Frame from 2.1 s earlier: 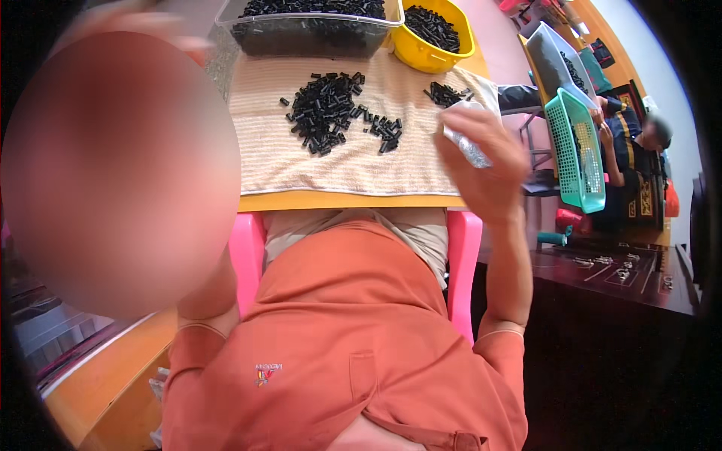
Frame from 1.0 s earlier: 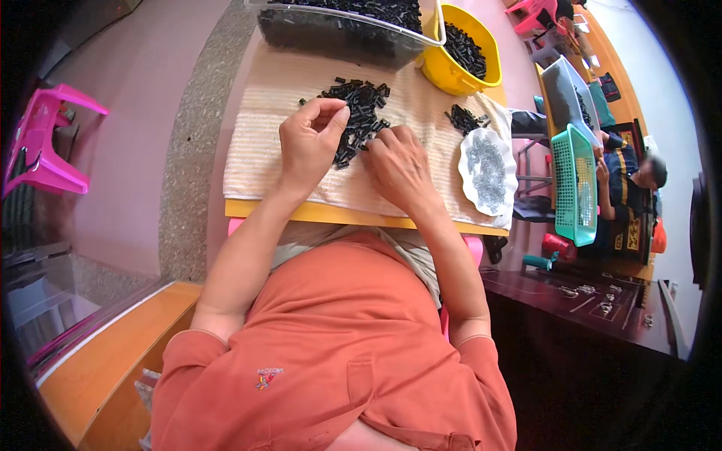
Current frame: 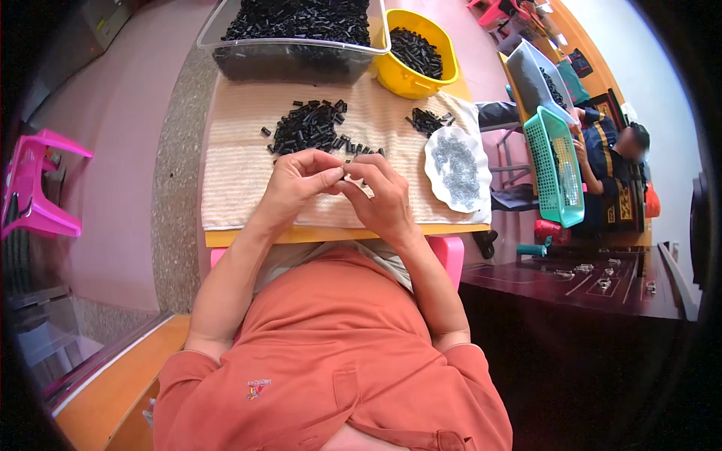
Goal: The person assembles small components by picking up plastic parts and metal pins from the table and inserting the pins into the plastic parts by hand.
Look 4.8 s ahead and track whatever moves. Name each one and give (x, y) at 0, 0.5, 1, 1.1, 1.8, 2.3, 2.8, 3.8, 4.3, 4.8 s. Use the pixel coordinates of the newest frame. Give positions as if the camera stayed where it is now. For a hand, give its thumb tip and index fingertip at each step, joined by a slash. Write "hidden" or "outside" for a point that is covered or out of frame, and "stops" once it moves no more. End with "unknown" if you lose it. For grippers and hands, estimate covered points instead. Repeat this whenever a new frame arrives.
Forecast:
small black plastic clip half: (344, 175) (343, 183) (341, 184) (342, 184) (345, 182) (348, 190) (348, 187) (348, 184) (354, 186) (356, 196)
tiny metal spring pin: hidden hidden hidden hidden hidden hidden hidden (453, 162) (371, 189) (362, 193)
left hand: (337, 170)/(340, 166) (336, 179)/(334, 170) (333, 180)/(334, 168) (334, 178)/(336, 166) (337, 182)/(335, 173) (344, 189)/(342, 178) (346, 187)/(342, 177) (346, 187)/(342, 179) (350, 189)/(349, 183) (355, 200)/(353, 194)
right hand: (345, 181)/(349, 168) (340, 192)/(343, 175) (341, 194)/(340, 174) (342, 192)/(342, 174) (351, 188)/(354, 181) (400, 187)/(404, 174) (446, 175)/(448, 162) (458, 168)/(456, 160) (382, 180)/(382, 175) (367, 189)/(368, 182)

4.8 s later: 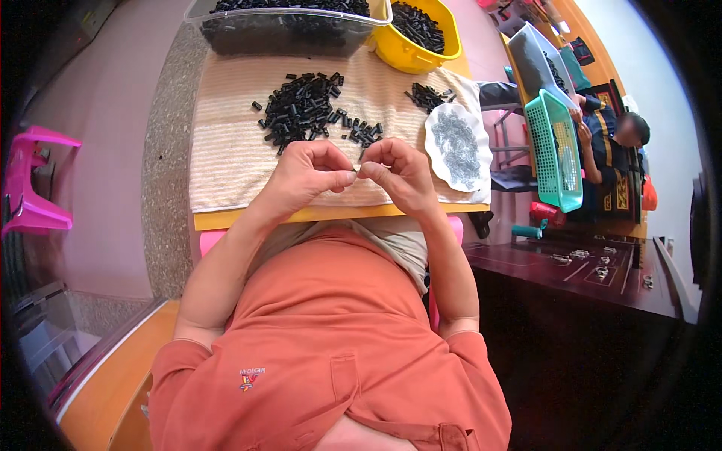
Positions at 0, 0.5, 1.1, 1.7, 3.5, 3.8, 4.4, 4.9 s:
small black plastic clip half: (353, 173) (354, 174) (353, 170) (341, 150) (329, 137) (334, 141) (343, 150) (345, 155)
small black plastic clip half: hidden hidden hidden hidden (344, 113) (361, 134) (350, 147) (351, 155)
left hand: (352, 176)/(350, 170) (352, 180)/(351, 170) (352, 176)/(350, 164) (341, 157)/(337, 149) (329, 142)/(325, 139) (332, 144)/(327, 139) (338, 152)/(338, 148) (342, 156)/(335, 146)
right hand: (364, 165)/(366, 157) (357, 171)/(360, 161) (388, 133)/(388, 126) (370, 136)/(372, 125) (359, 127)/(354, 119) (363, 138)/(360, 128) (356, 151)/(352, 138) (356, 158)/(349, 148)

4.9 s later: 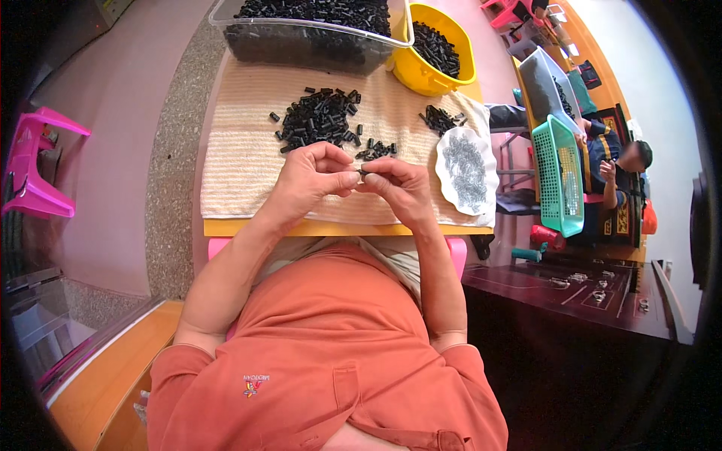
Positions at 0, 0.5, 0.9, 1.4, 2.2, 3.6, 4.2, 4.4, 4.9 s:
left hand: (356, 175)/(350, 164) (356, 189)/(352, 171) (355, 189)/(349, 172) (355, 179)/(347, 167) (352, 180)/(344, 167) (354, 166)/(346, 166) stops
right hand: (369, 177)/(363, 167) (370, 188)/(362, 185) (366, 186)/(358, 181) (355, 196)/(361, 165) (353, 186)/(359, 168) (470, 56)/(483, 46) (359, 118)/(357, 104) (361, 119)/(362, 108) (365, 137)/(365, 130)

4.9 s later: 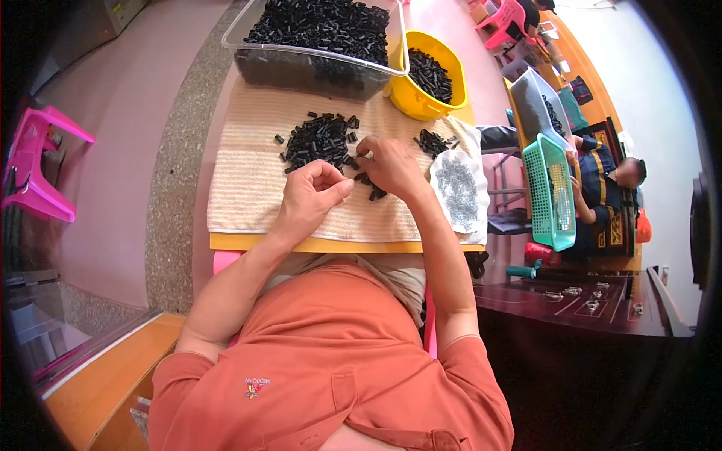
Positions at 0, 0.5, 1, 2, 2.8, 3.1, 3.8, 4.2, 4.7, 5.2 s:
small black plastic clip half: (362, 156) (353, 181) (354, 188) (359, 202) (360, 209) (363, 207) (363, 206) (361, 202) (361, 200) (365, 205)
tiny metal spring pin: hidden hidden hidden hidden hidden hidden hidden (447, 186) (437, 184) (367, 203)
left hand: (350, 183)/(342, 184) (348, 179)/(349, 176) (347, 183)/(347, 177) (352, 196)/(351, 189) (356, 205)/(354, 198) (357, 206)/(358, 198) (357, 206)/(361, 200) (357, 202)/(360, 196) stops
right hand: (362, 160)/(363, 153) (350, 188)/(352, 176) (357, 198)/(353, 181) (356, 211)/(362, 195) (367, 215)/(364, 201) (418, 198)/(422, 183) (444, 188)/(445, 184) (446, 189)/(449, 189) (437, 192)/(437, 186) (371, 207)/(371, 204)

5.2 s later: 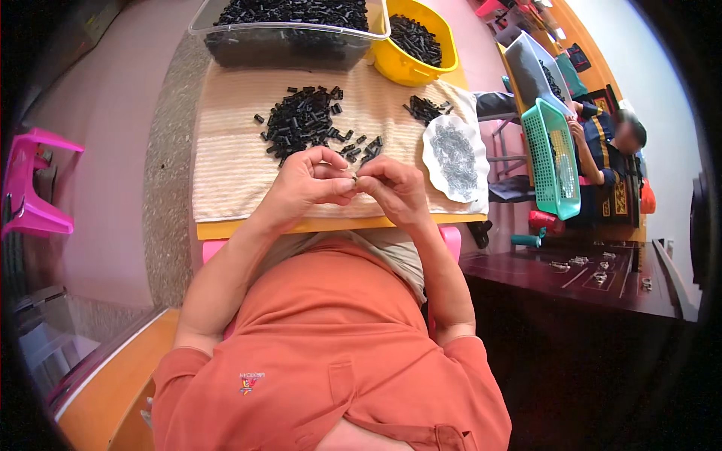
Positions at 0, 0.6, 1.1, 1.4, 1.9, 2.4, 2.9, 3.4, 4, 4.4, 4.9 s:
small black plastic clip half: (354, 179) (352, 179) (345, 164) (340, 156) (339, 157) (337, 155) (336, 155) (336, 156) (337, 155) (336, 156) (341, 160)
small black plastic clip half: hidden hidden hidden hidden hidden hidden hidden hidden (336, 92) (352, 132) (348, 155)
left hand: (349, 180)/(345, 168) (349, 180)/(343, 168) (339, 165)/(331, 159) (333, 158)/(324, 152) (331, 156)/(322, 152) (331, 156)/(320, 152) (331, 157)/(320, 153) (333, 157)/(320, 154) (332, 156)/(321, 153) stops
right hand: (361, 181)/(361, 178) (356, 188)/(350, 172) (362, 145)/(363, 135) (341, 142)/(342, 126) (336, 141)/(338, 126) (349, 104)/(350, 95) (346, 103)/(345, 95) (345, 103)/(338, 94) (346, 99)/(340, 92) (357, 135)/(352, 128) (354, 164)/(349, 152)

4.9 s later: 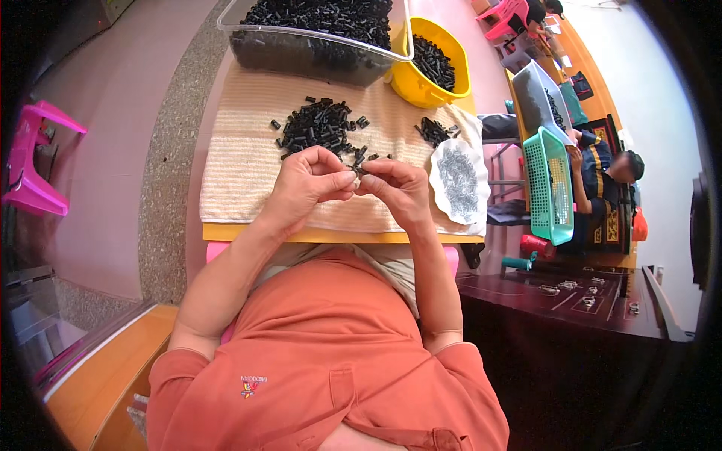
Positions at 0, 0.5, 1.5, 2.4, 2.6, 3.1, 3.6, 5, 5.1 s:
small black plastic clip half: (354, 175) (358, 180) (357, 204) (359, 184) (358, 184) (356, 185) (351, 190) hidden hidden
small black plastic clip half: (360, 170) (364, 178) (361, 204) (361, 183) (361, 183) (358, 184) (353, 190) hidden hidden
left hand: (348, 173)/(341, 167) (353, 180)/(345, 173) (356, 207)/(353, 186) unknown
right hand: (365, 180)/(361, 167) (368, 184)/(365, 173) (368, 210)/(361, 204) (365, 196)/(368, 177) (360, 198)/(368, 174) (351, 196)/(363, 176) (352, 201)/(357, 188) (398, 140)/(400, 128) (393, 147)/(394, 135)

